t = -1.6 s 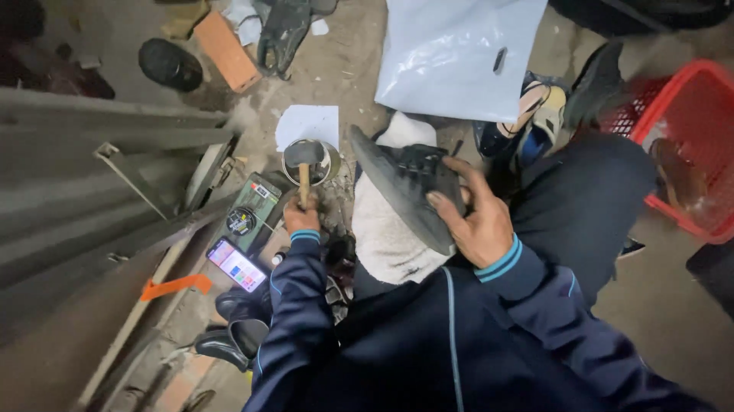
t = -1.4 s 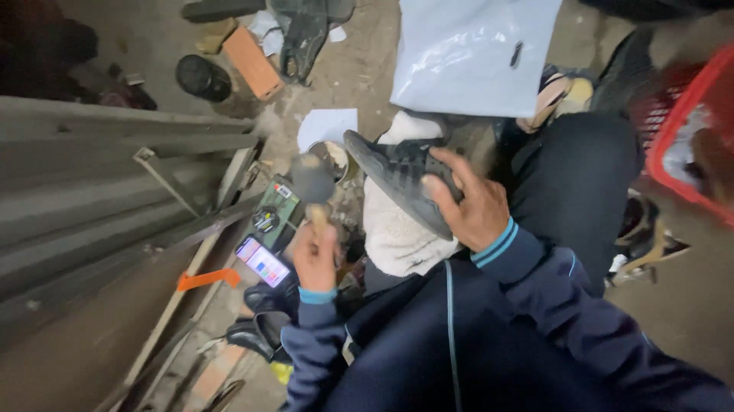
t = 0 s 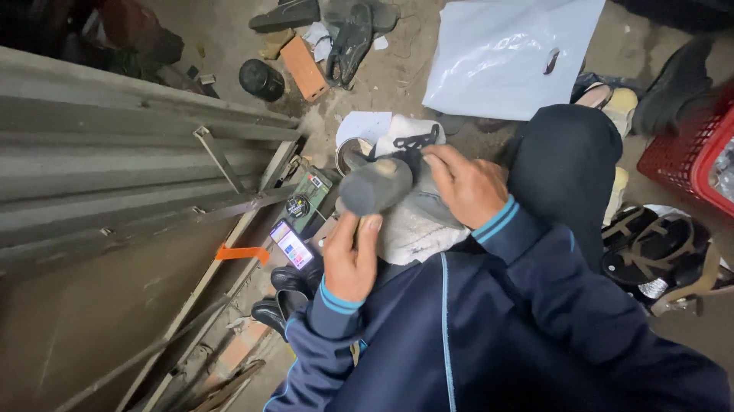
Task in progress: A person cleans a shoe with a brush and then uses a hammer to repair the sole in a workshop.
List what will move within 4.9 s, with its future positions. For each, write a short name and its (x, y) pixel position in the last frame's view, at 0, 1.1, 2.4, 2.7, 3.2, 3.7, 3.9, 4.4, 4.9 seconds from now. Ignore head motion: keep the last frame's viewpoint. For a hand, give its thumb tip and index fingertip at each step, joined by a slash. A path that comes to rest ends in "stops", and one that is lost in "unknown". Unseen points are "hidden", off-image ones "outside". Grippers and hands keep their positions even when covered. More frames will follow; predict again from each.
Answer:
rubber mallet with wooden handle: (374, 191) (361, 192) (340, 192) (332, 192) (255, 185) (331, 199) (379, 195) (426, 206) (373, 196)
black lace-up sneaker: (420, 183) (435, 187) (444, 180) (451, 181) (416, 153) (411, 164) (425, 159) (447, 158) (402, 162)
left hand: (370, 221)/(370, 212) (360, 213)/(361, 205) (335, 212)/(343, 215) (327, 213)/(340, 212) (271, 217)/(309, 229) (327, 237)/(339, 260) (362, 232)/(369, 232) (412, 232)/(409, 249) (370, 222)/(368, 209)
right hand: (433, 159)/(428, 153) (458, 167)/(462, 137) (381, 199)/(387, 188) (383, 204)/(386, 189) (372, 202)/(372, 180) (410, 200)/(420, 178) (439, 198)/(450, 171) (479, 204)/(485, 175) (430, 200)/(431, 178)

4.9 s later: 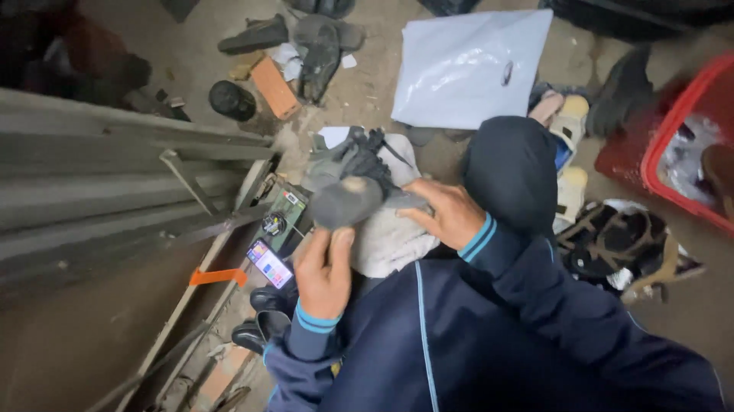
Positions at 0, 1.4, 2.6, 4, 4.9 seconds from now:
rubber mallet with wooden handle: (345, 206) (338, 216) (338, 218) (331, 213) (345, 217)
black lace-up sneaker: (373, 172) (374, 175) (382, 185) (385, 179) (390, 180)
right hand: (402, 207)/(402, 185) (419, 212)/(417, 195) (440, 223)/(436, 204) (413, 211)/(399, 188) (408, 212)/(401, 178)

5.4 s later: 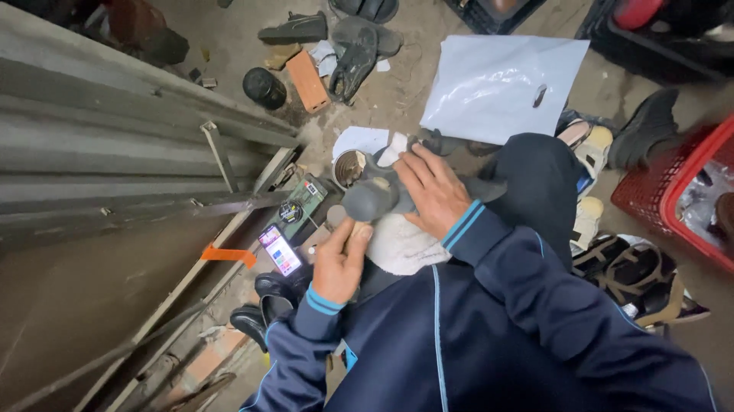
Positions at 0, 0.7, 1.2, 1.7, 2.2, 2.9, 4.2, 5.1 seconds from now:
rubber mallet with wooden handle: (369, 203) (333, 187) (356, 190) (374, 187) (344, 208) (388, 216) (374, 220) (373, 200)
black lace-up sneaker: (430, 177) (417, 182) (419, 178) (425, 182) (415, 179) (438, 187) (428, 193) (405, 183)
left hand: (361, 227)/(361, 231) (340, 218)/(350, 212) (349, 217)/(359, 208) (367, 213)/(379, 213) (347, 248)/(360, 254) (377, 249)/(382, 251) (369, 251)/(369, 248) (368, 226)/(364, 207)
right hand: (402, 210)/(398, 163) (402, 209)/(411, 161) (404, 207)/(415, 158) (411, 210)/(426, 160) (389, 234)/(430, 146) (418, 239)/(459, 165) (410, 238)/(438, 167) (403, 217)/(445, 146)

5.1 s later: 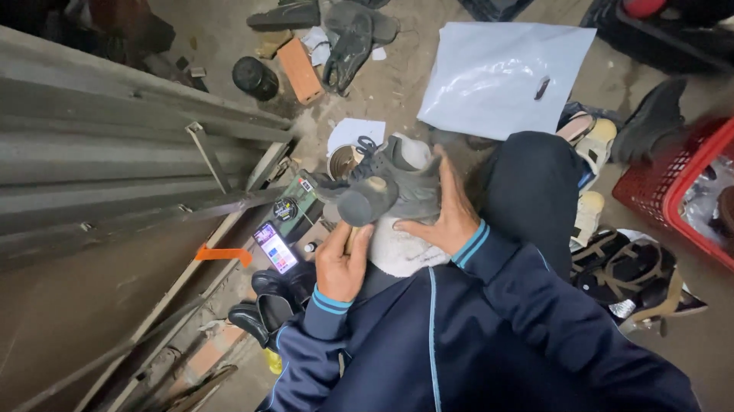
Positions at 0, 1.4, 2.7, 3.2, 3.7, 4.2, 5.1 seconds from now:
rubber mallet with wooden handle: (366, 204) (372, 206) (361, 222) (371, 212) (355, 203) (350, 208) (337, 198)
black lace-up sneaker: (399, 185) (395, 184) (411, 184) (408, 185) (408, 183) (405, 176) (442, 184)
left hand: (361, 230)/(357, 210) (366, 231)/(360, 215) (357, 242)/(359, 228) (362, 239)/(358, 216) (347, 237)/(351, 242) (346, 236)/(348, 220) (346, 224)/(357, 239)
right hand: (397, 220)/(440, 148) (403, 221)/(421, 175) (433, 223)/(455, 184) (408, 216)/(411, 166) (414, 214)/(412, 173) (385, 216)/(386, 180) (398, 210)/(403, 187)

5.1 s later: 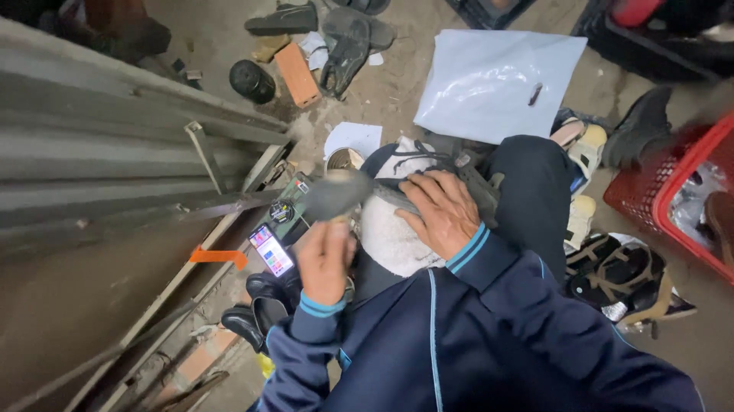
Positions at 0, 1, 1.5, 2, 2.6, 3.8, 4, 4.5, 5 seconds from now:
rubber mallet with wooden handle: (337, 198) (263, 231) (377, 221) (368, 219) (379, 236) (376, 231) (372, 221) (404, 223) (381, 180)
black lace-up sneaker: (442, 185) (407, 188) (413, 188) (420, 189) (434, 211) (422, 210) (427, 206) (457, 184) (428, 156)
left hand: (346, 224)/(357, 239) (280, 265)/(303, 254) (364, 248)/(370, 269) (371, 251)/(361, 268) (368, 260)/(362, 232) (396, 266)/(365, 233) (392, 257)/(361, 219) (393, 246)/(388, 216) (386, 205)/(372, 179)
right hand: (398, 211)/(403, 188) (376, 236)/(388, 209) (436, 227)/(442, 203) (461, 230)/(477, 212) (496, 215)/(483, 198) (465, 255)/(473, 218) (515, 219)/(515, 199) (478, 197)/(467, 171) (439, 170)/(458, 175)

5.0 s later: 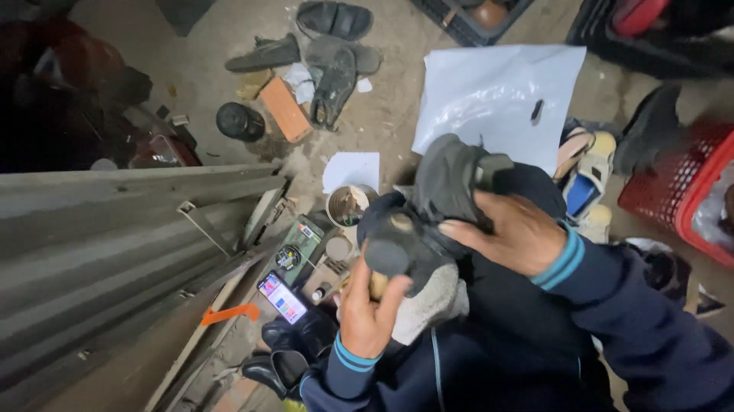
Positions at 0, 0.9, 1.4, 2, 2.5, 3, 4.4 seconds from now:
rubber mallet with wooden handle: (390, 248) (406, 276) (406, 266) (414, 248) (394, 196) (370, 254) (397, 286)
black lace-up sneaker: (436, 212) (447, 235) (454, 241) (459, 242) (453, 253) (437, 230) (455, 205)
left hand: (399, 276)/(380, 246) (406, 301)/(401, 309) (410, 285)/(412, 279) (416, 264)/(402, 239) (400, 225)/(406, 237) (381, 279)/(372, 248) (413, 305)/(371, 263)
right hand: (450, 229)/(470, 227) (453, 243)/(451, 203) (444, 223)/(443, 193) (454, 220)/(454, 190) (452, 221)/(449, 190) (447, 264)/(434, 241) (434, 275)/(447, 262)

